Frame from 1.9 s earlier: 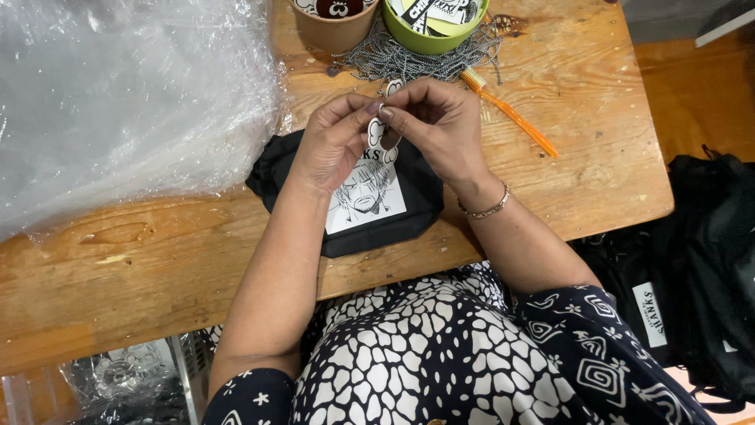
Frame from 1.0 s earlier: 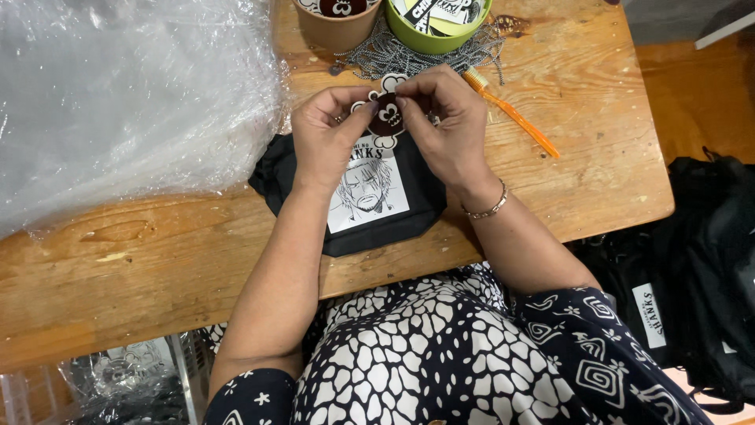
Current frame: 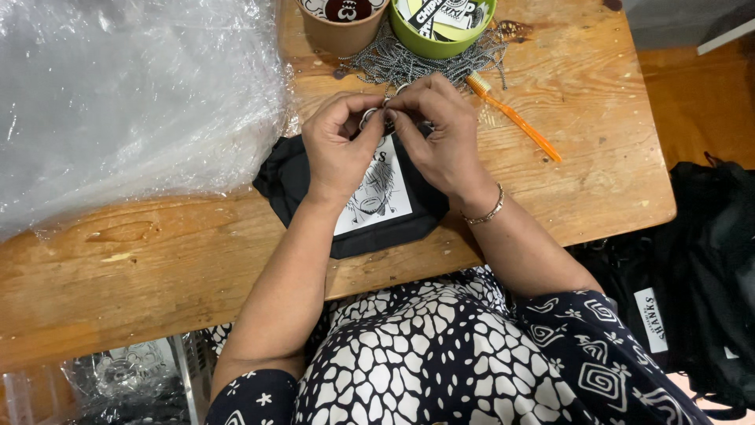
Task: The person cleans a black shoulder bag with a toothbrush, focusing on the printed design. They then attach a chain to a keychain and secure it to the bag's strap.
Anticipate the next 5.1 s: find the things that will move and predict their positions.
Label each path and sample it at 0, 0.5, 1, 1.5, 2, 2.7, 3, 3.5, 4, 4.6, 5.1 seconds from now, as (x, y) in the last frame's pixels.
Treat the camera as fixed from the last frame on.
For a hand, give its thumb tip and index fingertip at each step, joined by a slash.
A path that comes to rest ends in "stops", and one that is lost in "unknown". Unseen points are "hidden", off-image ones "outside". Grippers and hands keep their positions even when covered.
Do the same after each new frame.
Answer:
maroon skull-and-crossbones keychain tag: (385, 119) (385, 123) (387, 122) (387, 126) (389, 147) (385, 161) (380, 163) (387, 173) (388, 170) (397, 197) (403, 202)
short silver ball chain: (389, 100) (392, 103) (396, 105) (396, 108) (393, 122) (378, 130) (392, 136) (418, 128) (403, 124) (399, 152) (396, 140)
left hand: (381, 110)/(382, 104) (387, 114)/(386, 103) (389, 114)/(390, 102) (387, 118)/(392, 111) (389, 123)/(392, 120) (357, 103)/(360, 104) (361, 105)/(359, 106) (375, 117)/(370, 119) (372, 107)/(373, 110) (388, 137)/(375, 107) (367, 145)/(352, 138)
right hand: (391, 110)/(389, 109) (394, 111)/(401, 102) (397, 111)/(408, 108) (396, 112)/(395, 101) (392, 127)/(397, 120) (382, 141)/(380, 120) (412, 143)/(409, 136) (444, 113)/(441, 114) (380, 133)/(378, 115) (403, 169)/(410, 162) (402, 157)/(398, 149)

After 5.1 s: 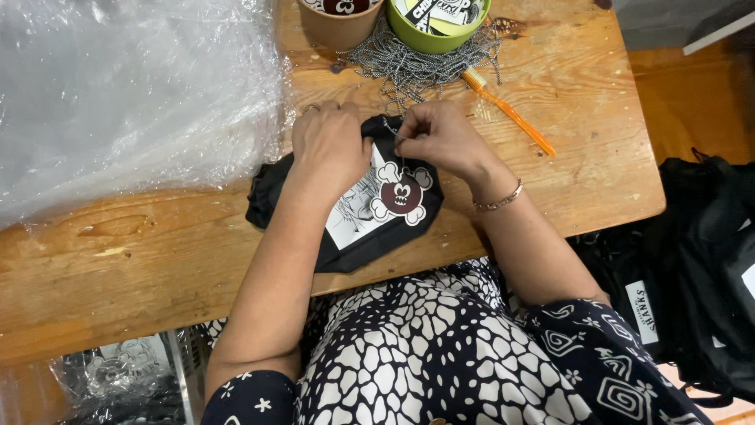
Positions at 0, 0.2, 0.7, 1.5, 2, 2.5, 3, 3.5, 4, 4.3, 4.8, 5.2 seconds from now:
maroon skull-and-crossbones keychain tag: (401, 195) (401, 185) (395, 176) stops
short silver ball chain: (394, 133) (389, 129) (407, 120) (416, 123) (416, 121) (413, 121) (407, 124) (412, 118) (409, 111) (400, 109) (393, 117) (397, 109)
left hand: (365, 139)/(350, 131) (372, 120)/(364, 121) (381, 105)/(375, 119) (382, 114)/(383, 119) (385, 130)/(391, 119) (380, 135)/(376, 131) (373, 135)/(370, 133) (375, 121)/(370, 121) (374, 111)/(369, 121) (369, 118)/(368, 125) (368, 110)/(369, 118) (367, 113)/(369, 118)
right hand: (400, 150)/(396, 142) (391, 136)/(386, 128) (403, 113)/(403, 111) (416, 112)/(415, 112) (416, 108)/(418, 109) (410, 112)/(411, 112) (409, 112)/(407, 111) (405, 116)/(404, 114) (389, 112)/(387, 104) (379, 115)/(379, 108) (379, 125)/(383, 123) (382, 118)/(382, 117)

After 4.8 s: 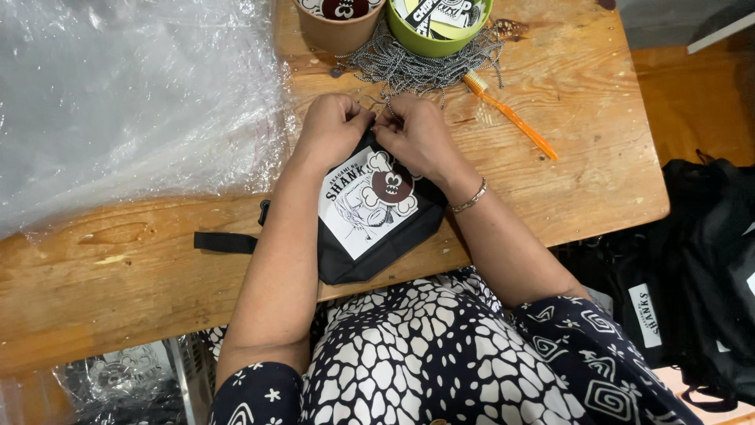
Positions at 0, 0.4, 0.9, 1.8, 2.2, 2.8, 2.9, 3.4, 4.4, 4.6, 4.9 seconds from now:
left hand: (367, 114)/(368, 123) (366, 118)/(368, 123) (367, 126)/(370, 122) (366, 129)/(371, 121) (360, 120)/(372, 115) (364, 130)/(371, 123) (365, 131)/(370, 123) (370, 130)/(371, 120) (364, 126)/(368, 123) stops
right hand: (378, 130)/(382, 128) (381, 123)/(381, 122) (383, 121)/(381, 120) (378, 122)/(377, 121) (376, 124)/(375, 120) (374, 124)/(376, 123) (374, 125)/(377, 123) (374, 117)/(382, 121) (377, 120)/(381, 124) (377, 123)/(374, 120) (381, 122)/(374, 111)

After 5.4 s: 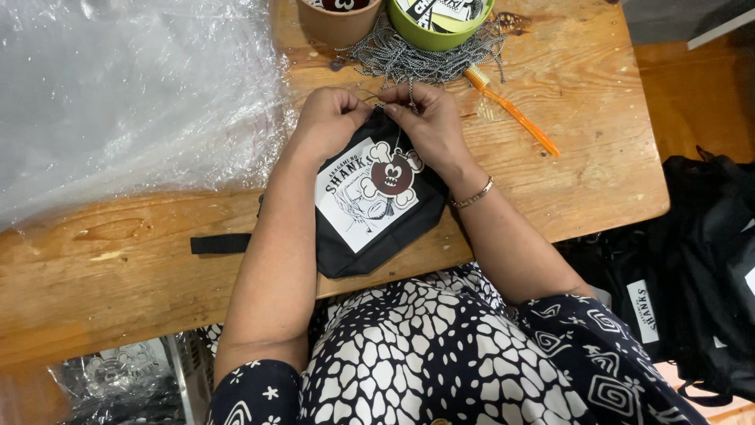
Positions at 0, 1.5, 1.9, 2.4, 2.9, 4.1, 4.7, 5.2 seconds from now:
short silver ball chain: (406, 111) (399, 107) (401, 106) (399, 106) (396, 106) (395, 103) stops
left hand: (368, 117)/(372, 121) (369, 116)/(374, 118) (372, 117)/(375, 119) (368, 115)/(374, 118) (370, 115)/(374, 118) (368, 113)/(376, 115) (368, 116)/(369, 123) (362, 102)/(360, 117)
right hand: (386, 108)/(378, 96) (384, 117)/(380, 109) (386, 118)/(381, 109) (385, 117)/(384, 111) (382, 121)/(385, 123) (379, 113)/(379, 110) (374, 120)/(377, 115) (373, 119)/(376, 114)

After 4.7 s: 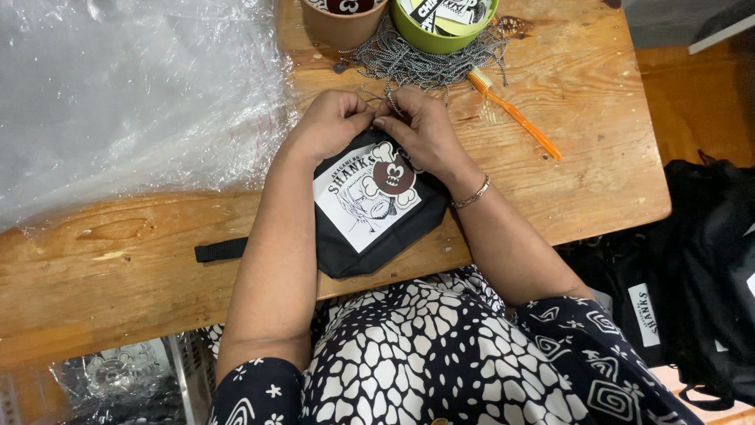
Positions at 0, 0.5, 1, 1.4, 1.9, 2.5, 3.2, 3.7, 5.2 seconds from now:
left hand: (371, 118)/(372, 125) (365, 104)/(363, 119) (350, 79)/(364, 89) (369, 90)/(376, 104) (377, 96)/(378, 106) (390, 109)/(390, 105) (380, 102)/(376, 109) (375, 113)/(386, 106) (374, 98)/(374, 106)
right hand: (377, 122)/(380, 117) (376, 121)/(379, 116) (399, 95)/(383, 101) (386, 98)/(375, 94) (384, 115)/(389, 122) (395, 99)/(398, 121) (385, 115)/(382, 108) (397, 112)/(386, 103) (384, 117)/(398, 122)

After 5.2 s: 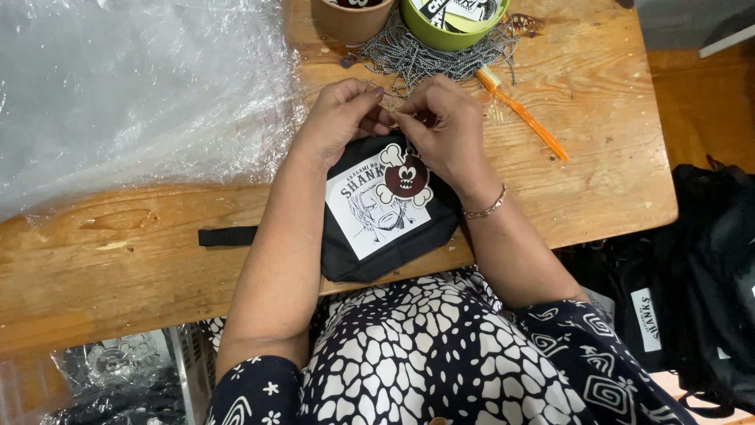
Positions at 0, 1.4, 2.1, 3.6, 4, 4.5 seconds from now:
short silver ball chain: (392, 111) (406, 118) (406, 122) (403, 120) (401, 122) (394, 116)
left hand: (382, 94)/(382, 101) (400, 118)/(401, 105) (402, 130)/(401, 108) (396, 123)/(398, 118) (395, 126)/(397, 121) (391, 108)/(396, 107)
right hand: (393, 113)/(407, 119) (401, 100)/(408, 111) (398, 121)/(404, 114) (405, 116)/(401, 111) (405, 115)/(404, 113) (403, 109)/(398, 111)

